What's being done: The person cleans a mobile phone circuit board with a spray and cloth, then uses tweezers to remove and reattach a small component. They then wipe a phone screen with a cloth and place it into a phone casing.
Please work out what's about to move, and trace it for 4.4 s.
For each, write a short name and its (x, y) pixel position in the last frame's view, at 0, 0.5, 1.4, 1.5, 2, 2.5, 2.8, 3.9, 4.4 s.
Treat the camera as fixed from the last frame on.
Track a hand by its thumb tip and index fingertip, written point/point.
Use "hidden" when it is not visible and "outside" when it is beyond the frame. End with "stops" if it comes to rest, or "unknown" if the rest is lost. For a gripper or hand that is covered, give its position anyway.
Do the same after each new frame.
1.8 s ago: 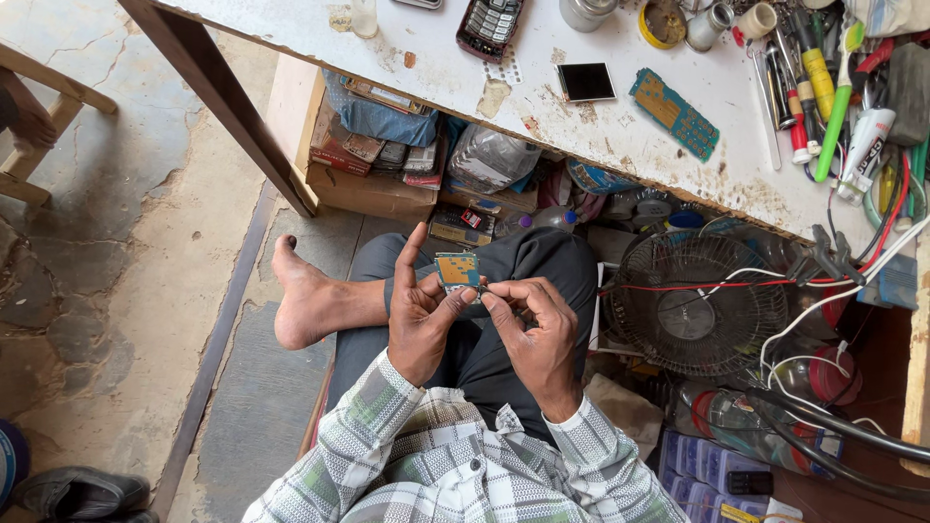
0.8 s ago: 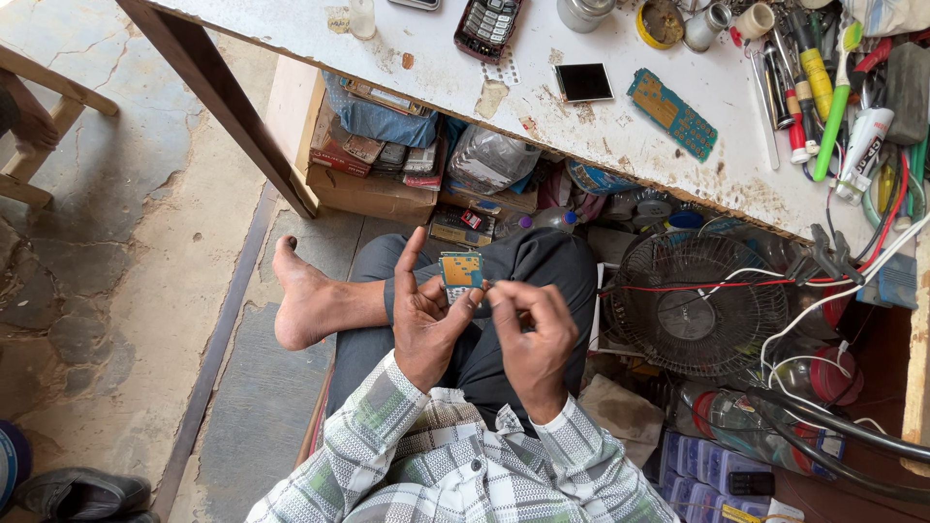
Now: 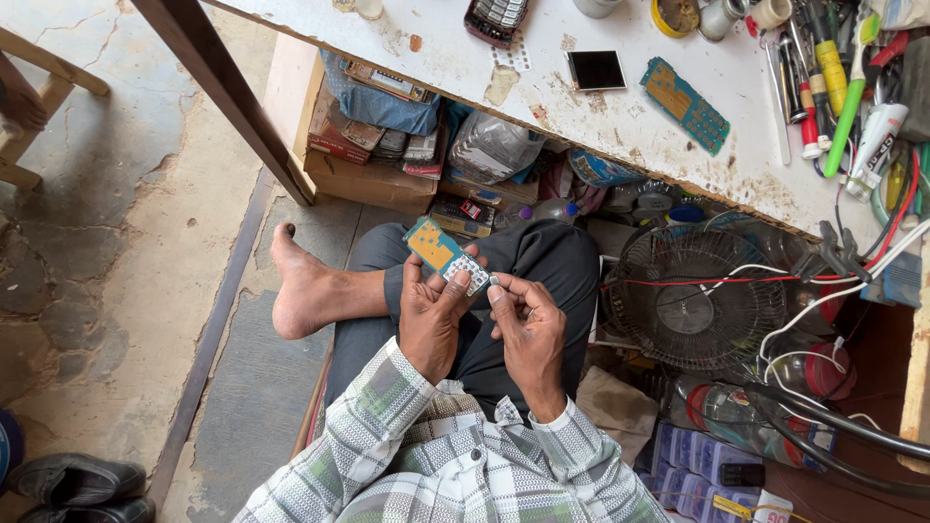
teal and gold phone circuit board: (446, 257) (444, 256) (440, 270) (439, 270) (438, 271) (441, 276) (446, 280) (454, 289) (455, 285)
left hand: (463, 274)/(437, 243) (452, 266)/(450, 247) (459, 275)/(467, 263) (457, 275)/(465, 263) (458, 275)/(470, 250) (461, 281)/(471, 259) (467, 287)/(479, 272) (476, 298)/(480, 276) (476, 296)/(458, 256)
right hand: (493, 291)/(492, 279) (493, 293)/(492, 278) (483, 293)/(483, 282) (481, 292)/(481, 282) (484, 293)/(481, 282) (489, 292)/(487, 293) (494, 290)/(496, 298) stops

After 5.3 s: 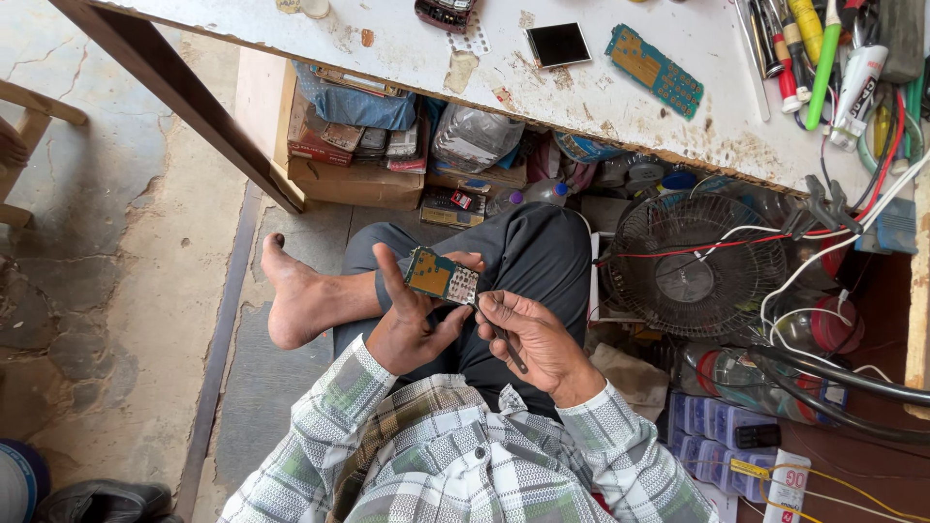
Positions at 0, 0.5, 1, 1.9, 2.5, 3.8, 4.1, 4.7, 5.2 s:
teal and gold phone circuit board: (443, 278) (427, 272) (462, 261) (458, 274) (459, 286) (447, 285) (453, 293) (440, 294) (443, 298)
white dotted keypad dome sheet: (462, 286) (448, 286) (480, 277) (478, 290) (476, 297) (463, 298) (464, 307) (452, 311) (456, 313)
thin black flat blade: (507, 346) (607, 238) (739, 94) stops
left hand: (461, 312)/(377, 251) (455, 311)/(381, 223) (474, 292)/(424, 205) (483, 311)/(420, 213) (482, 320)/(436, 217) (463, 317)/(429, 233) (462, 322)/(436, 236) (444, 323)/(429, 228) (448, 329)/(436, 230)
right hand: (494, 300)/(483, 302) (631, 227)/(626, 230) (592, 225)/(606, 210) (504, 314)/(502, 301) (502, 313)/(497, 298) (490, 322)/(487, 310) (490, 323)/(490, 308) (475, 337)/(470, 310) (482, 335)/(481, 325)

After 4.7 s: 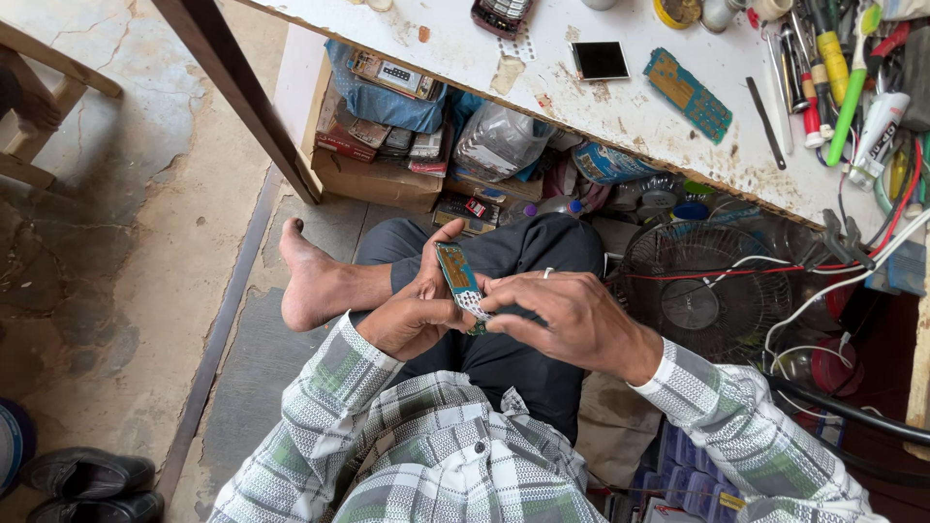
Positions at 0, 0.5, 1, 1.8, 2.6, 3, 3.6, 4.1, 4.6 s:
teal and gold phone circuit board: (461, 286) (464, 290) (469, 297) (464, 301) outside outside outside stops
teal and gold phone circuit board: (689, 94) (689, 94) (689, 94) (689, 94) (689, 94) (689, 94) (693, 104) (725, 134) (483, 287)
white dotted keypad dome sheet: (471, 304) (475, 306) (479, 308) (519, 284) (555, 292) (541, 291) (562, 296) (605, 305) (574, 290)
left hand: (461, 316)/(453, 223) (465, 322)/(460, 225) (461, 330)/(475, 233) (454, 339)/(473, 233) (330, 79)/outside outside (657, 114)/(707, 60) (655, 118)/(735, 81) (459, 294)/(451, 232)
right hand: (494, 329)/(492, 303) (500, 328)/(501, 318) (504, 317)/(502, 304) (536, 277)/(536, 277) (569, 289)/(568, 289) (555, 291)/(557, 291) (584, 303)/(572, 287) (624, 310)/(614, 298) (590, 309)/(590, 295)

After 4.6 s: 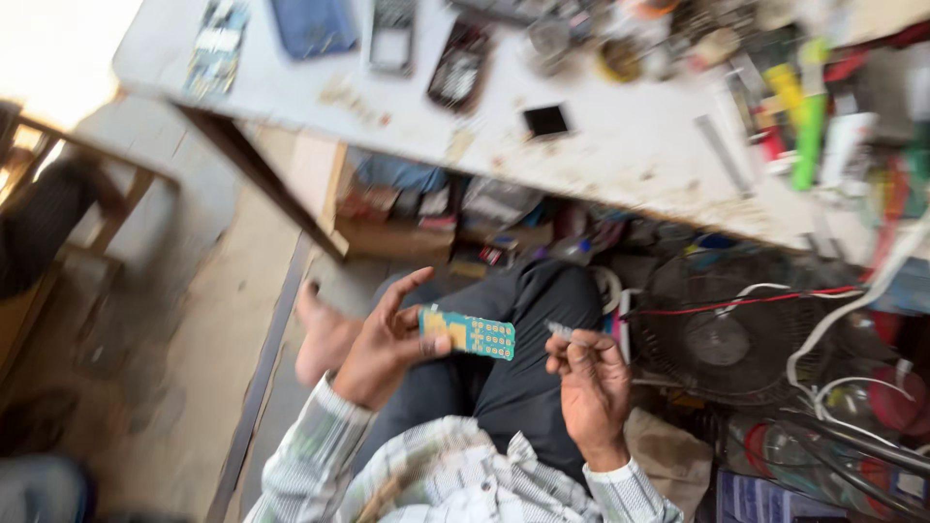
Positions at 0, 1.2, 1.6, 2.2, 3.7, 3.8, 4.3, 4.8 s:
teal and gold phone circuit board: (468, 334) (424, 321) (426, 320) (420, 319) (350, 307) (334, 303) (190, 200) (297, 181)
white dotted keypad dome sheet: (561, 331) (524, 327) (507, 339) (484, 340) (378, 312) (363, 309) (250, 212) (343, 193)
left hand: (442, 343)/(435, 284) (420, 317)/(434, 290) (390, 305)/(435, 291) (396, 312)/(418, 291) (330, 320)/(293, 287) (314, 317)/(271, 285) (164, 229)/(165, 182) (278, 208)/(262, 146)
right hand: (579, 350)/(577, 335) (547, 360)/(541, 330) (532, 353)/(528, 342) (501, 348)/(503, 334) (400, 313)/(405, 298) (386, 309)/(392, 291) (297, 217)/(323, 165) (377, 206)/(414, 154)

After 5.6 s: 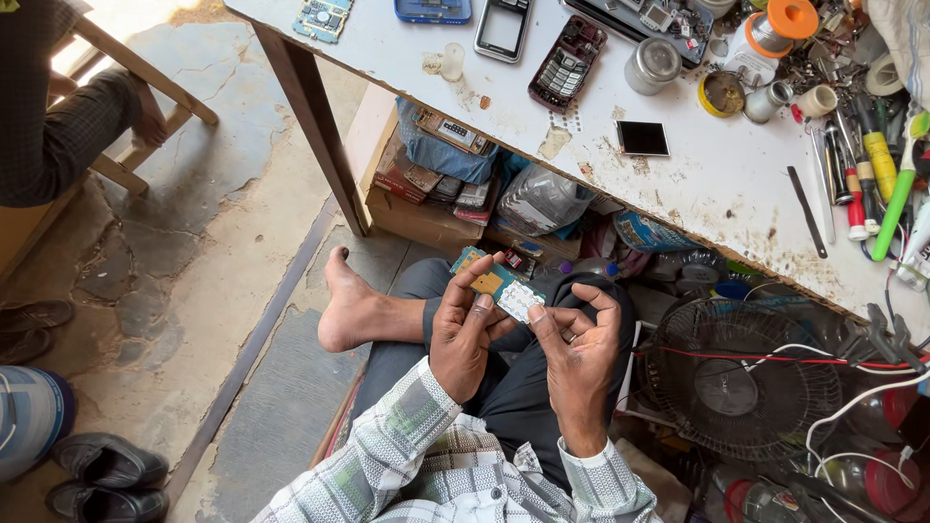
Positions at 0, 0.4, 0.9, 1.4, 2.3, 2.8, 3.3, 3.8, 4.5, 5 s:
teal and gold phone circuit board: (498, 285) (497, 284) (497, 285) (494, 286) (493, 283) (490, 288) (486, 290) (475, 283) (491, 225) (488, 198)
white dotted keypad dome sheet: (519, 301) (518, 300) (516, 301) (515, 300) (515, 298) (514, 303) (509, 303) (497, 291) (527, 236) (519, 206)
silver metal tweezers: (821, 190) (821, 190) (821, 190) (821, 190) (821, 190) (821, 190) (821, 190) (821, 190) (824, 195) (866, 274)
left hand: (487, 296)/(489, 259) (485, 296)/(488, 259) (485, 297)/(489, 259) (492, 300)/(488, 260) (493, 299)/(489, 257) (486, 305)/(484, 268) (482, 309)/(478, 274) (470, 301)/(458, 267) (498, 246)/(473, 199) (490, 215)/(464, 169)
right hand: (538, 312)/(573, 286) (535, 312)/(572, 287) (534, 313)/(571, 289) (531, 313)/(566, 293) (531, 311)/(563, 296) (527, 317)/(559, 304) (523, 314)/(534, 309) (516, 304)/(529, 292) (825, 234)/(845, 239) (847, 287)/(840, 297)

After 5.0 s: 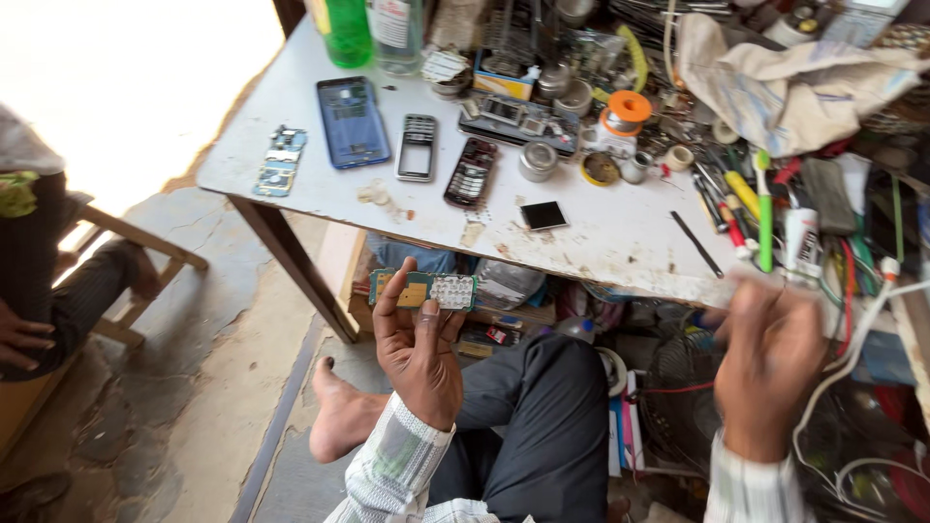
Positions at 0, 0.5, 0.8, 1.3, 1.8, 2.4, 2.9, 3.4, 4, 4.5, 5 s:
teal and gold phone circuit board: (424, 291) (399, 291) (408, 301) (386, 303) (375, 300) (371, 298) (364, 295) (359, 293) (354, 294) (353, 293) (316, 265)
white dotted keypad dome sheet: (452, 292) (426, 290) (438, 302) (417, 301) (407, 298) (405, 296) (397, 292) (392, 291) (389, 289) (388, 286) (358, 258)
silver metal tweezers: (750, 286) (626, 298) (557, 305) (515, 284) (502, 270) (499, 268) (492, 263) (494, 266) (478, 290) (461, 288) (454, 261)
left hand: (428, 304)/(400, 272) (406, 302)/(376, 270) (414, 316)/(385, 283) (394, 318)/(363, 287) (383, 317)/(351, 284) (381, 315)/(348, 284) (373, 311)/(341, 282) (369, 310)/(335, 281) (366, 309)/(330, 280) (368, 309)/(330, 280) (335, 289)/(271, 251)
right hand: (739, 300)/(740, 309) (522, 458)/(522, 455) (541, 322)/(548, 304) (483, 292)/(491, 274) (472, 278)/(477, 267) (469, 276)/(476, 265) (463, 269)/(468, 259) (467, 273)/(475, 257) (442, 298)/(456, 278) (423, 293)/(433, 276) (403, 270)/(411, 248)

